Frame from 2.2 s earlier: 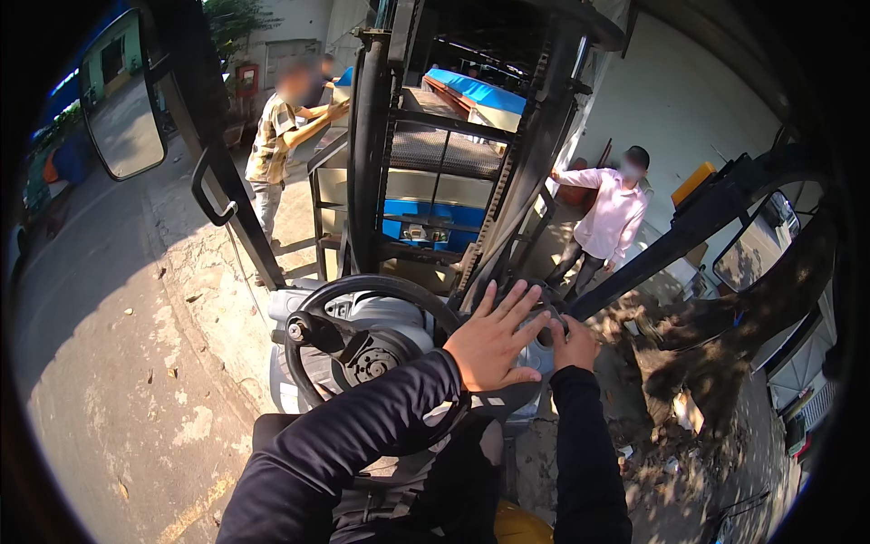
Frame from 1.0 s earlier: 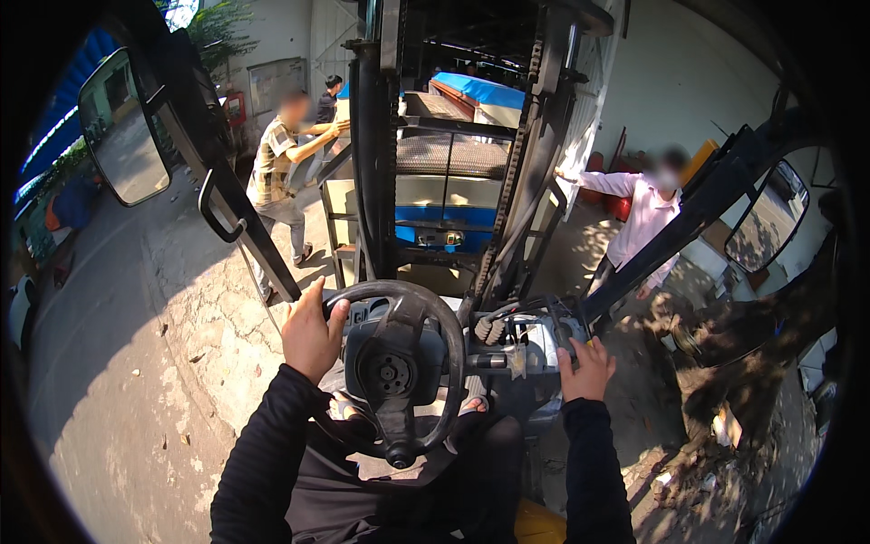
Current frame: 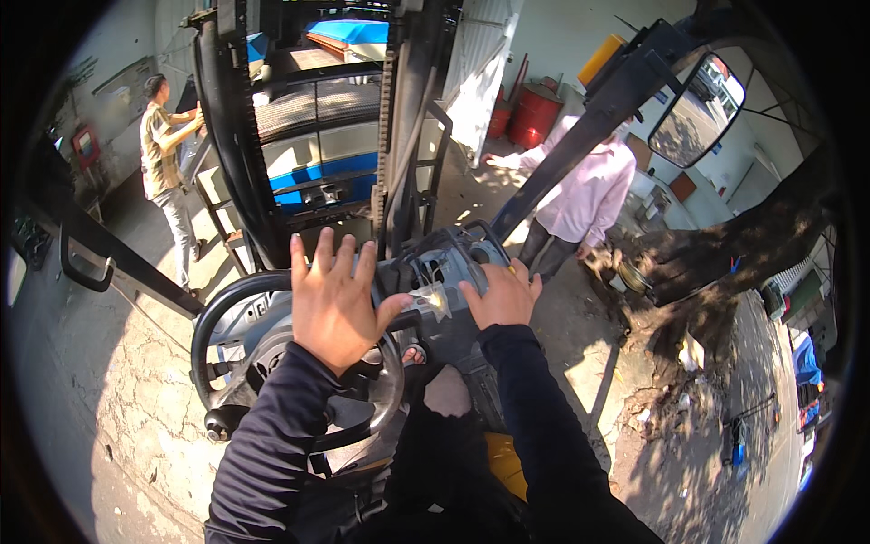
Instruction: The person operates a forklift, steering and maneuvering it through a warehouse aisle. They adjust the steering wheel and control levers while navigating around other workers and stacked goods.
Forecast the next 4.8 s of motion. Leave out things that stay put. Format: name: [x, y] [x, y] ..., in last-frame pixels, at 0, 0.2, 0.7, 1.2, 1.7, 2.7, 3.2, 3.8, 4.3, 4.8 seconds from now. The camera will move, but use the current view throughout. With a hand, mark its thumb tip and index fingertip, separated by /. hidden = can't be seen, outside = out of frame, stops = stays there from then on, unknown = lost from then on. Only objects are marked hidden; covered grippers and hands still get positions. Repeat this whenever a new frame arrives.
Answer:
black steering wheel: [295, 364] [289, 344] [277, 280] [275, 241] [279, 215] [287, 176] [283, 163] [282, 136] [299, 122] [297, 110]
yellow and black forklift: [360, 279] [329, 271] [332, 220] [324, 189] [317, 171] [309, 147] [303, 135] [307, 113] [301, 114] [302, 101]
left hand: [405, 299]/[366, 242] [436, 302]/[394, 258] [418, 301]/[400, 256] [375, 294]/[360, 252] [370, 254]/[356, 219] [335, 217]/[323, 186] [300, 196]/[291, 170] [329, 167]/[334, 147] [356, 112]/[353, 94] [348, 101]/[345, 86]
right hand: [466, 281]/[484, 270] [464, 267]/[481, 257] [427, 227]/[443, 221] [401, 197]/[417, 190] [393, 178]/[408, 172] [391, 151]/[404, 145] [381, 139]/[394, 134] [363, 117]/[376, 114] [373, 105]/[384, 100] [365, 96]/[375, 91]

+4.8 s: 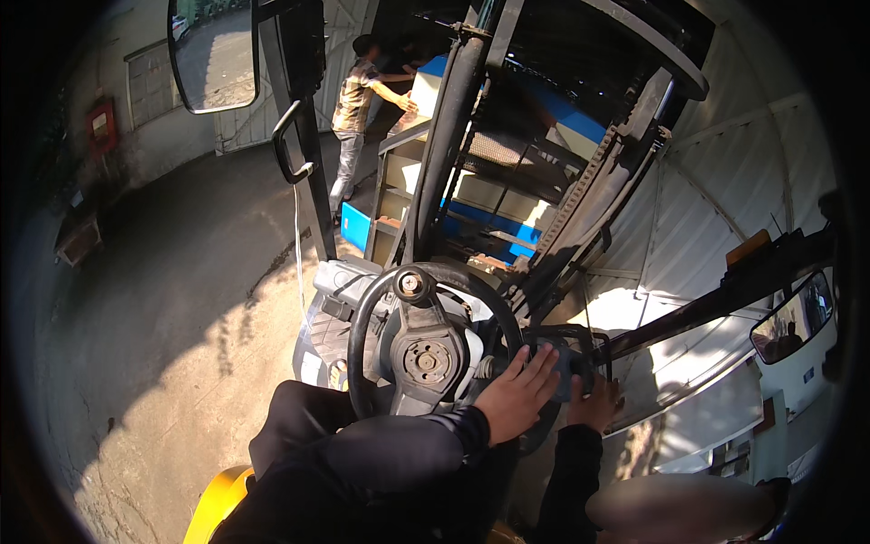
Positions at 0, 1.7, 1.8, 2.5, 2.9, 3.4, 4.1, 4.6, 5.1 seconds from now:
black steering wheel: [432, 354] [447, 193] [448, 189] [466, 185] [474, 184] [477, 174] [483, 160] [486, 158] [490, 152]
yellow-handled control lever: hidden hidden hidden hidden hidden hidden [578, 213] [581, 192] [582, 189]
yellow and black forklift: [459, 306] [486, 191] [487, 189] [491, 184] [484, 174] [487, 168] [495, 155] stops
left hand: [537, 417]/[557, 375] [521, 220]/[522, 194] [519, 213]/[520, 187] unknown
right hand: [574, 380]/[595, 373] [542, 236]/[556, 232] [540, 233]/[554, 229] [546, 216]/[558, 215] [553, 212]/[563, 210] [552, 203]/[561, 204] [554, 195]/[575, 188] [557, 182]/[579, 177] [559, 181]/[576, 174]

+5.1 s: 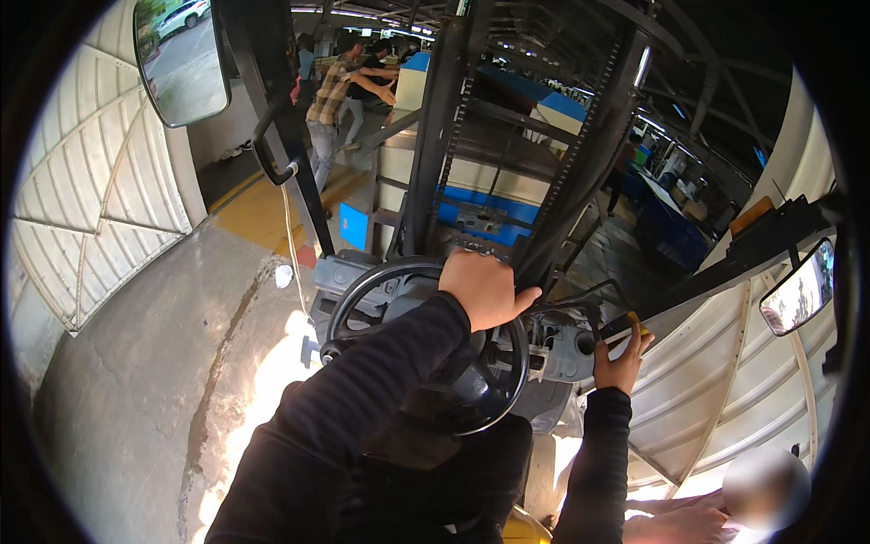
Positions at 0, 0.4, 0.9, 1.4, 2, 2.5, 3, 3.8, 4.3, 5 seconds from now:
black steering wheel: [427, 348] [443, 324] [447, 296] [450, 282] [450, 269] [454, 247] [465, 230] [466, 201] [466, 183] [467, 170]
yellow-handled control lever: [639, 326] [639, 311] [633, 293] [630, 299] hidden hidden hidden hidden hidden hidden
yellow and black forklift: [459, 296] [466, 278] [468, 257] [470, 249] [473, 237] [480, 213] [482, 205] [485, 186] [487, 171] [486, 163]
left hand: [535, 296]/[489, 294] [497, 239]/[449, 252] [465, 223]/[425, 224] [457, 210]/[416, 212] [444, 198]/[409, 204] [409, 214]/[388, 207] [519, 318]/[525, 278] [484, 256]/[480, 228] [452, 189]/[443, 161] [486, 146]/[472, 140]
right hand: [602, 345]/[640, 324] [604, 329]/[635, 308] [599, 312]/[627, 290] [593, 311]/[622, 295] [595, 311]/[610, 301] [595, 258]/[607, 252] [589, 237]/[601, 232] [575, 216]/[585, 212] [562, 214]/[570, 218] [548, 202]/[557, 206]

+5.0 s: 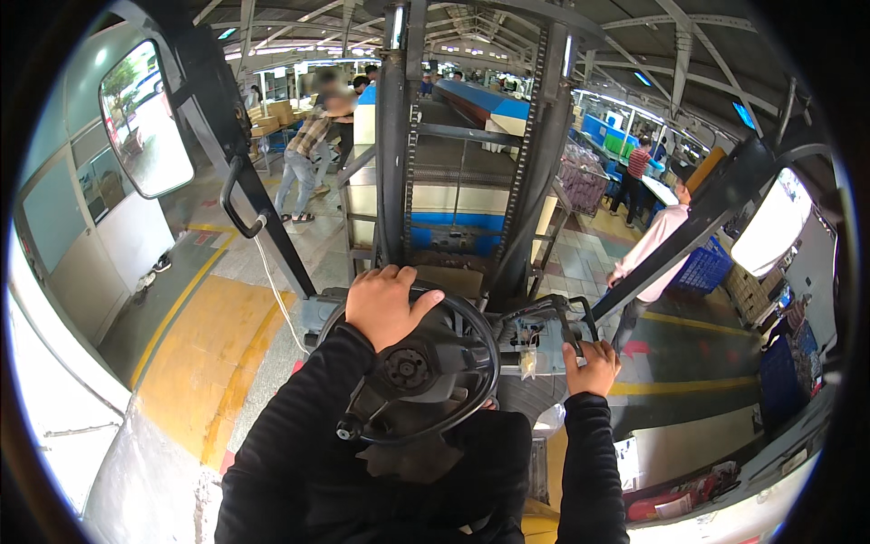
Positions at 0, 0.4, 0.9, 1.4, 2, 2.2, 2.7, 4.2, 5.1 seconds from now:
black steering wheel: [409, 362] [404, 344] [407, 326] [411, 309] [416, 294] [417, 292] [418, 282] [418, 262] [413, 270]
yellow and black forklift: [446, 313] [445, 303] [442, 289] [431, 275] [440, 265] [441, 262] [444, 253] [449, 229] [439, 234]
left hand: [439, 297]/[409, 278] [461, 292]/[430, 273] [455, 275]/[430, 256] [462, 260]/[435, 245] [429, 239]/[402, 235] [430, 237]/[404, 234] [445, 231]/[421, 225] [504, 276]/[513, 268] [498, 287]/[502, 277]
right hand: [566, 347]/[580, 345] [562, 335]/[575, 334] [554, 323]/[568, 323] [557, 312]/[571, 306] [556, 303]/[569, 297] [555, 301]/[568, 293] [551, 292]/[563, 285] [505, 78]/[474, 94] [499, 118]/[462, 121]

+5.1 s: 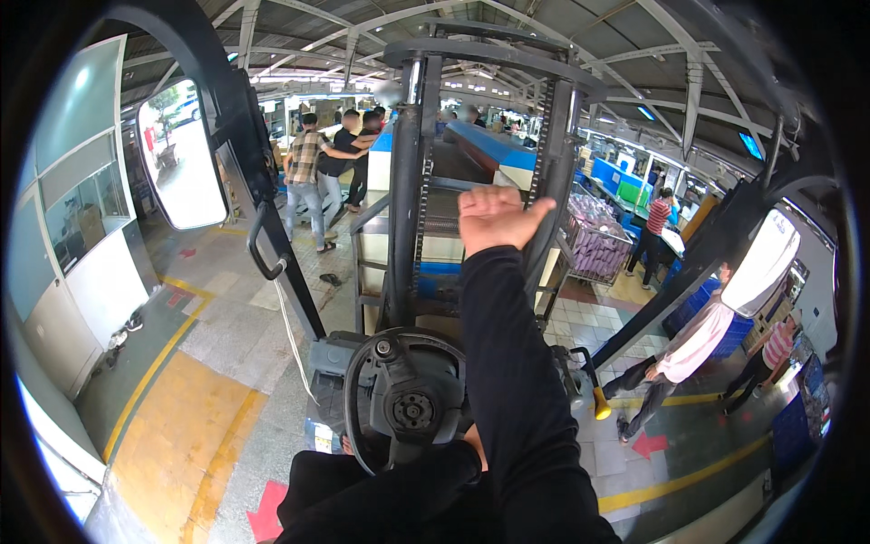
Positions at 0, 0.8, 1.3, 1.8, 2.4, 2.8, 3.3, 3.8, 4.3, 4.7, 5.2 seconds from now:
black steering wheel: [413, 404] [407, 375] [410, 344] [419, 305] [434, 265] [435, 245] [442, 223] [450, 206] [454, 193] [454, 188] [456, 175]
yellow and black forklift: [449, 356] [443, 345] [446, 327] [446, 309] [455, 294] [457, 278] [458, 258] [463, 242] [464, 229] [465, 221] [467, 215]
left hand: [523, 433]/[528, 414] [514, 396]/[522, 384] [513, 339]/[504, 309] [455, 238]/[428, 232] [454, 215]/[434, 214] [444, 198]/[426, 203] [442, 187]/[430, 193] [444, 178]/[434, 188] [449, 169]/[440, 180] [438, 167]/[432, 175] [449, 200]/[445, 188]
right hand: [546, 202]/[493, 209] [511, 187]/[463, 211] [542, 187]/[494, 197] [527, 236]/[535, 255] [546, 266]/[553, 275] [536, 248]/[542, 256] [529, 232]/[534, 237] [520, 216]/[527, 222] [515, 205]/[522, 210] [511, 197]/[518, 202] [506, 188]/[513, 192]

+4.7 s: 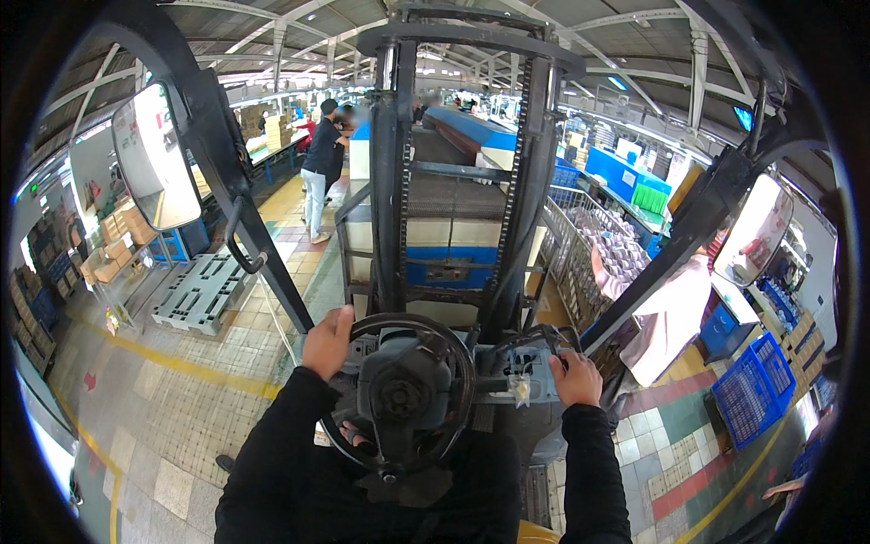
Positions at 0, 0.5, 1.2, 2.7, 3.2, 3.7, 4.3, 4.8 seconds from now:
black steering wheel: [398, 393] [402, 325] [418, 261] [419, 264] [439, 259] [439, 259] [439, 259] [420, 259]
yellow and black forklift: [438, 343] [440, 319] [444, 289] [442, 294] [443, 304] stops
left hand: [347, 309]/[342, 313] [392, 383]/[378, 346] [428, 328]/[420, 299] [485, 292]/[480, 289] [463, 305]/[470, 277] [430, 286]/[429, 274] [439, 295]/[445, 273] [495, 325]/[495, 301]
right hand: [552, 358]/[563, 359] [532, 309]/[545, 310] [509, 301]/[536, 279] [509, 295]/[518, 281] [562, 493]/[567, 501] [555, 490]/[558, 501] [555, 489]/[556, 502] [547, 472]/[553, 476]

